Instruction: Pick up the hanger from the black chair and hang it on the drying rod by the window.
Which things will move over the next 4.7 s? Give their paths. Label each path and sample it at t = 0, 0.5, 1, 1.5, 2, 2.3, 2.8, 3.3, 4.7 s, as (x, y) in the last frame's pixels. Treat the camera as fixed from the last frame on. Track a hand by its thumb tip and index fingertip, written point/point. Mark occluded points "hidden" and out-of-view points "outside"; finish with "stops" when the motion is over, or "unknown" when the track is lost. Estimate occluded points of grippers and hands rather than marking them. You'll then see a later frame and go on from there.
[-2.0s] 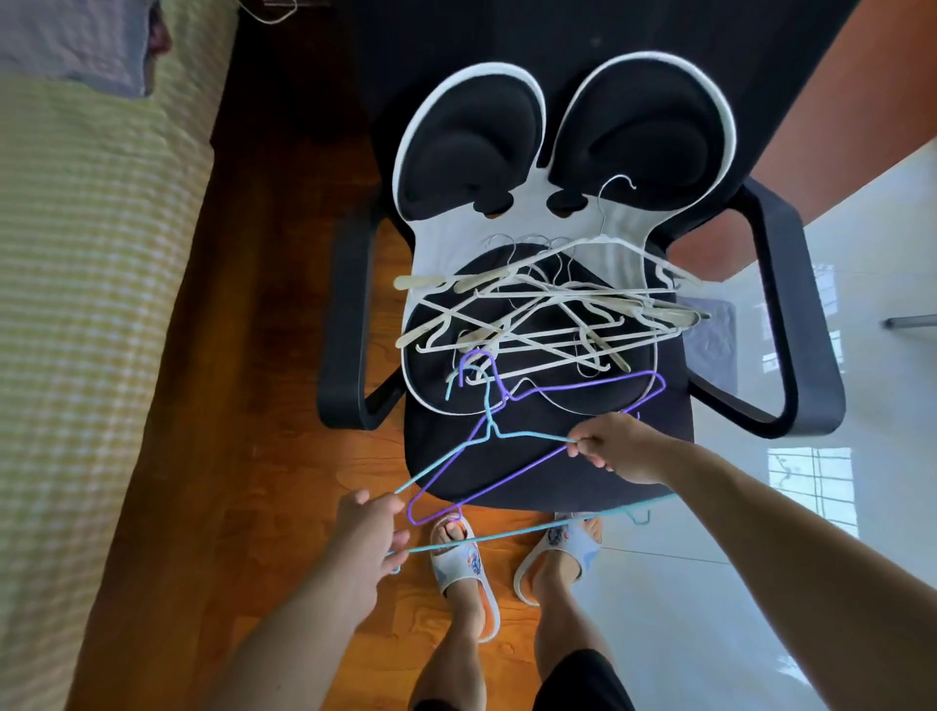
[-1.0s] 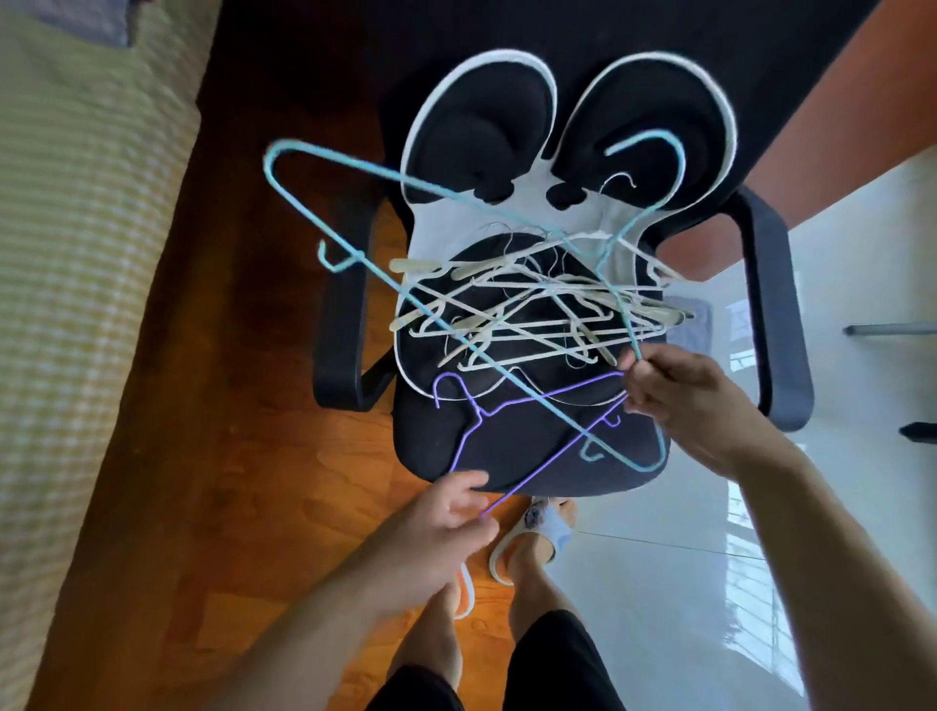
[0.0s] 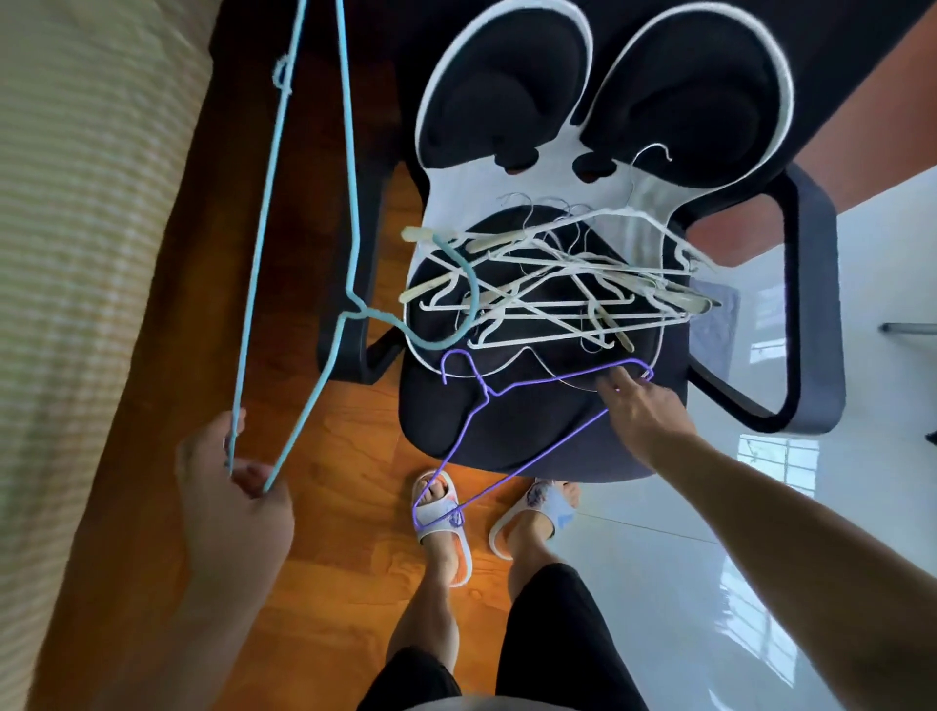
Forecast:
light turquoise hanger: (307, 279) (243, 291) hidden hidden hidden hidden hidden hidden hidden
purple hanger: (512, 425) (511, 453) hidden hidden hidden hidden hidden hidden hidden
left hand: (282, 489)/(252, 416) (252, 506)/(208, 448) (618, 392)/(828, 107) unknown
right hand: (632, 411)/(611, 390) (612, 413)/(601, 411) outside unknown

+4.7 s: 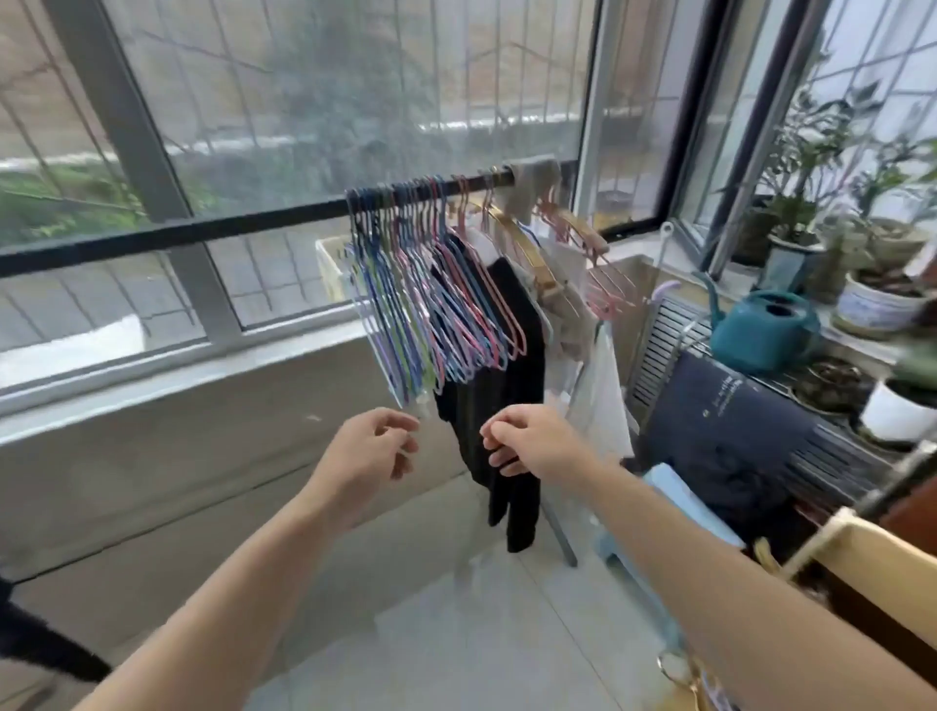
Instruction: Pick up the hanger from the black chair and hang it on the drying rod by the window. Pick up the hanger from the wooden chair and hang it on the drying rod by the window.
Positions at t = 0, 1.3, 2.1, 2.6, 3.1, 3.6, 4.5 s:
left hand: (394, 439)/(417, 437) outside outside outside outside outside outside
right hand: (500, 429)/(488, 443) outside outside outside outside outside outside

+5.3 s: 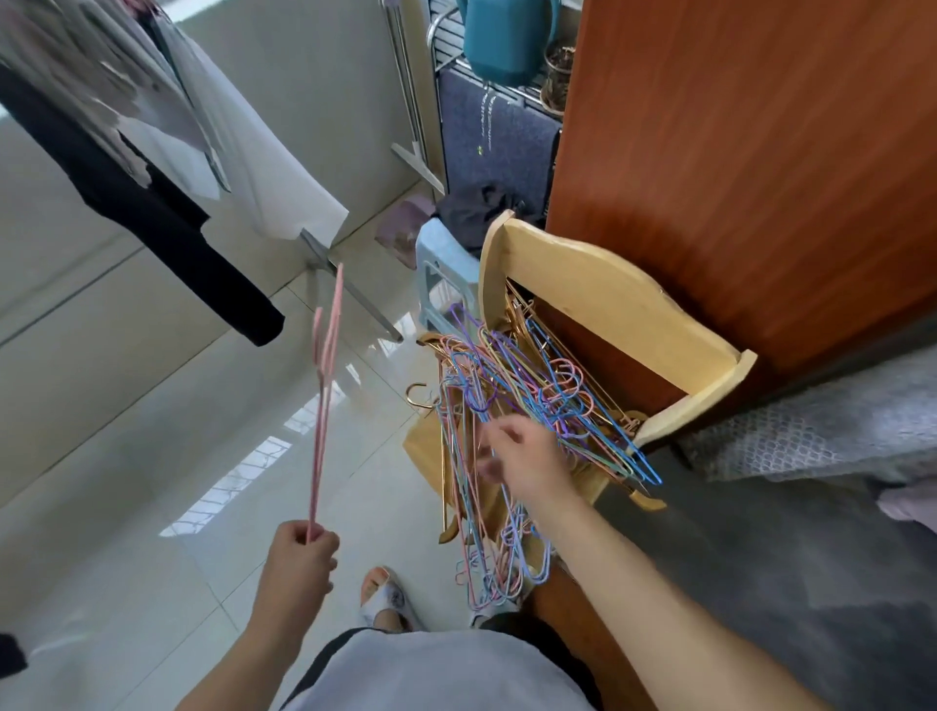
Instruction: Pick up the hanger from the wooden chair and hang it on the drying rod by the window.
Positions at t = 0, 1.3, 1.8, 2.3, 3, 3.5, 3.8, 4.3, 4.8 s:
pink hanger: (324, 396) (342, 371) (333, 379) (334, 386) (362, 371) (341, 365) (242, 360) outside outside
blue hanger: (578, 393) (579, 363) (579, 372) (579, 377) (593, 376) (557, 406) (411, 420) (74, 551) outside
left hand: (339, 541)/(330, 542) (353, 501)/(349, 501) (351, 504)/(346, 504) (347, 511)/(342, 511) (372, 491)/(368, 490) (367, 483)/(370, 479) (321, 495)/(315, 490) outside/(138, 677) outside
right hand: (494, 433)/(484, 442) (595, 353)/(604, 376) (590, 360)/(598, 385) (590, 357)/(601, 375) (600, 355)/(608, 378) (582, 341)/(605, 388) (420, 281)/(428, 334) (53, 368)/(52, 431) outside

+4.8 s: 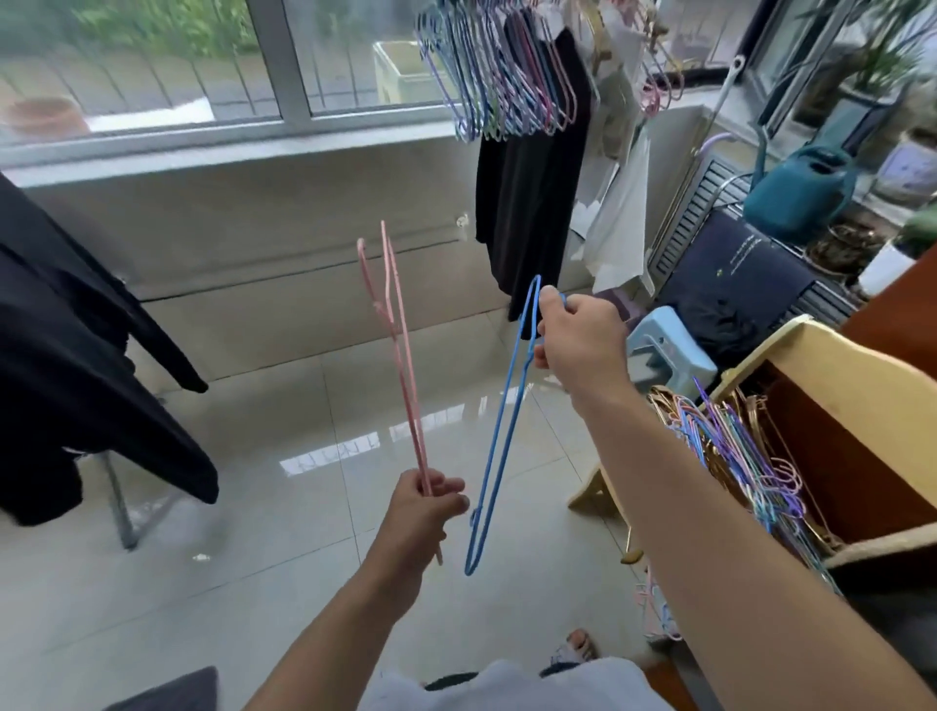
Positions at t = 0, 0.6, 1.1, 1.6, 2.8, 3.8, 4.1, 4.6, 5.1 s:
pink hanger: (406, 367) (366, 406) (360, 420) (248, 442) (289, 96) outside outside (430, 12) hidden
blue hanger: (508, 403) (430, 450) (415, 537) (423, 546) (485, 90) outside outside outside hidden
left hand: (462, 506)/(449, 485) (448, 510)/(439, 502) (417, 559)/(411, 544) (319, 539)/(317, 539) (290, 117)/(309, 130) (332, 23)/(355, 41) (411, 22)/(428, 44) (453, 67)/(430, 64) (580, 328)/(596, 331)
right hand: (546, 283)/(544, 333) (474, 339)/(476, 368) (408, 510)/(411, 492) (455, 572)/(442, 554) (510, 102)/(490, 140) (470, 35)/(487, 34) (521, 37)/(533, 21) (551, 80)/(553, 73) (646, 391)/(643, 381)

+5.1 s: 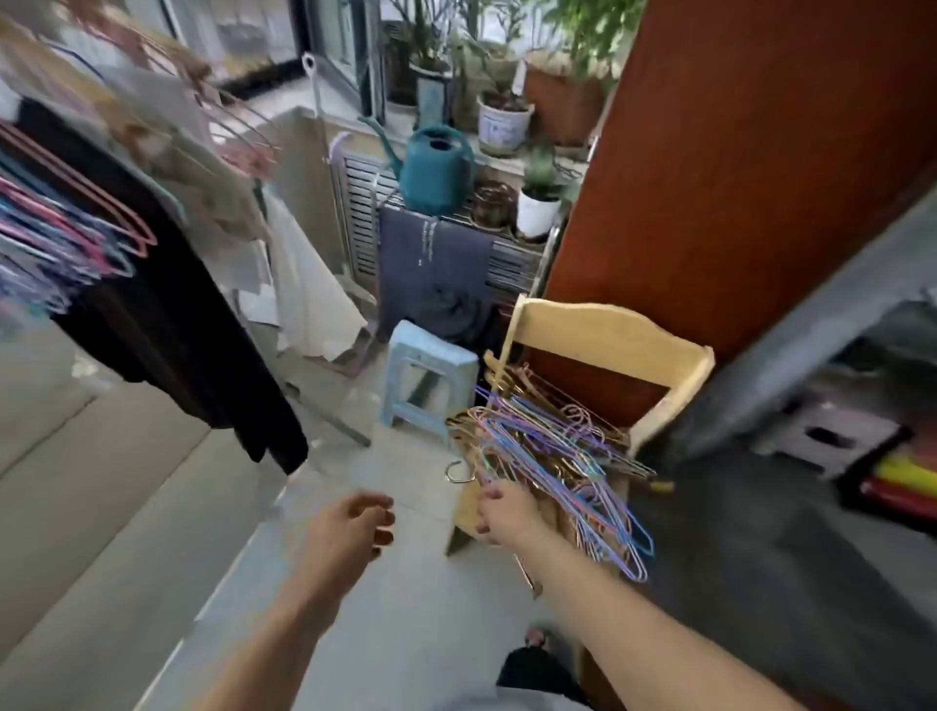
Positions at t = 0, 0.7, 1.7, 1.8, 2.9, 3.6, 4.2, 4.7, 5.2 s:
left hand: (375, 519)/(397, 511) (538, 474)/(548, 472) (557, 484)/(564, 482) (558, 486)/(566, 486) (559, 494)/(567, 495) (587, 436)/(580, 429) (594, 441)/(586, 441) (585, 435)/(571, 436) (593, 447)/(581, 459)
right hand: (482, 507)/(475, 506) (626, 458)/(626, 460) (631, 486)/(632, 491) (637, 501)/(635, 502) (601, 449)/(588, 421) (642, 464)/(632, 451) (629, 460)/(623, 450) (627, 457)/(622, 438) (619, 459)/(614, 447)

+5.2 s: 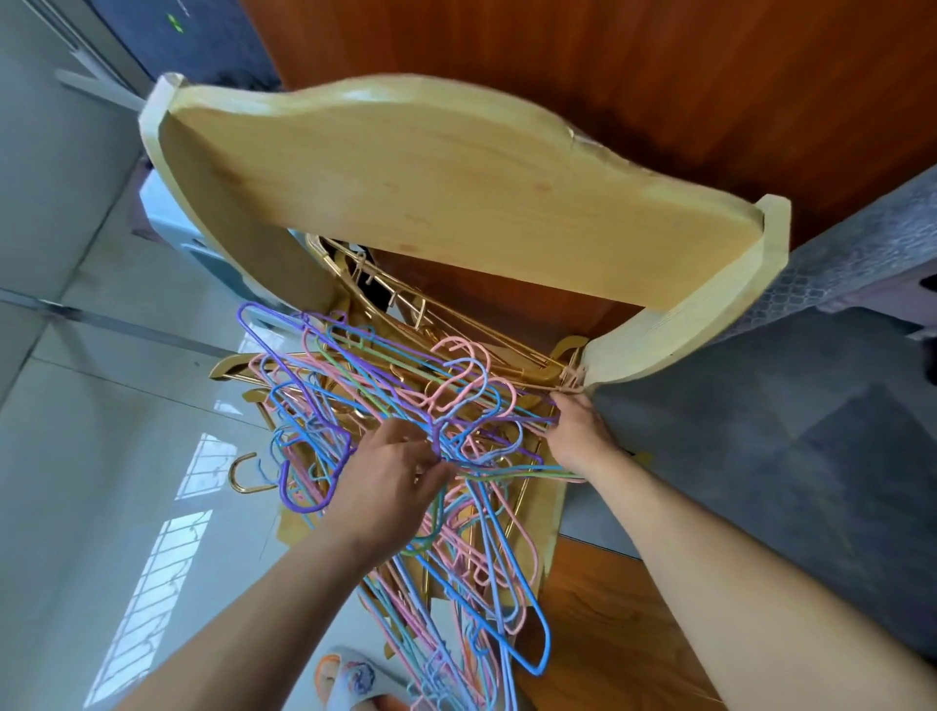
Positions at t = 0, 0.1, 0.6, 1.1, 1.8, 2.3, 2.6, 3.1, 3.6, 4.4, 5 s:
violet hanger: (427, 399) (427, 399) (438, 386) (442, 377) (438, 381) (445, 376) (442, 380) (441, 378) (452, 379) (441, 469) hidden
left hand: (455, 463)/(435, 482) (449, 462)/(430, 480) (425, 442)/(413, 452) (409, 464)/(393, 480) (443, 472)/(424, 488) (441, 463)/(423, 473) (434, 461)/(412, 476) (460, 409)/(437, 432) (445, 403)/(431, 424) (433, 488)/(414, 480) outside
right hand: (552, 422)/(551, 391) (551, 422)/(553, 391) (552, 413)/(562, 373) (580, 432)/(587, 389) (562, 421)/(568, 389) (570, 425)/(580, 394) (567, 431)/(575, 399) (554, 418)/(549, 386) (563, 408)/(535, 366) (601, 468)/(580, 445) outside

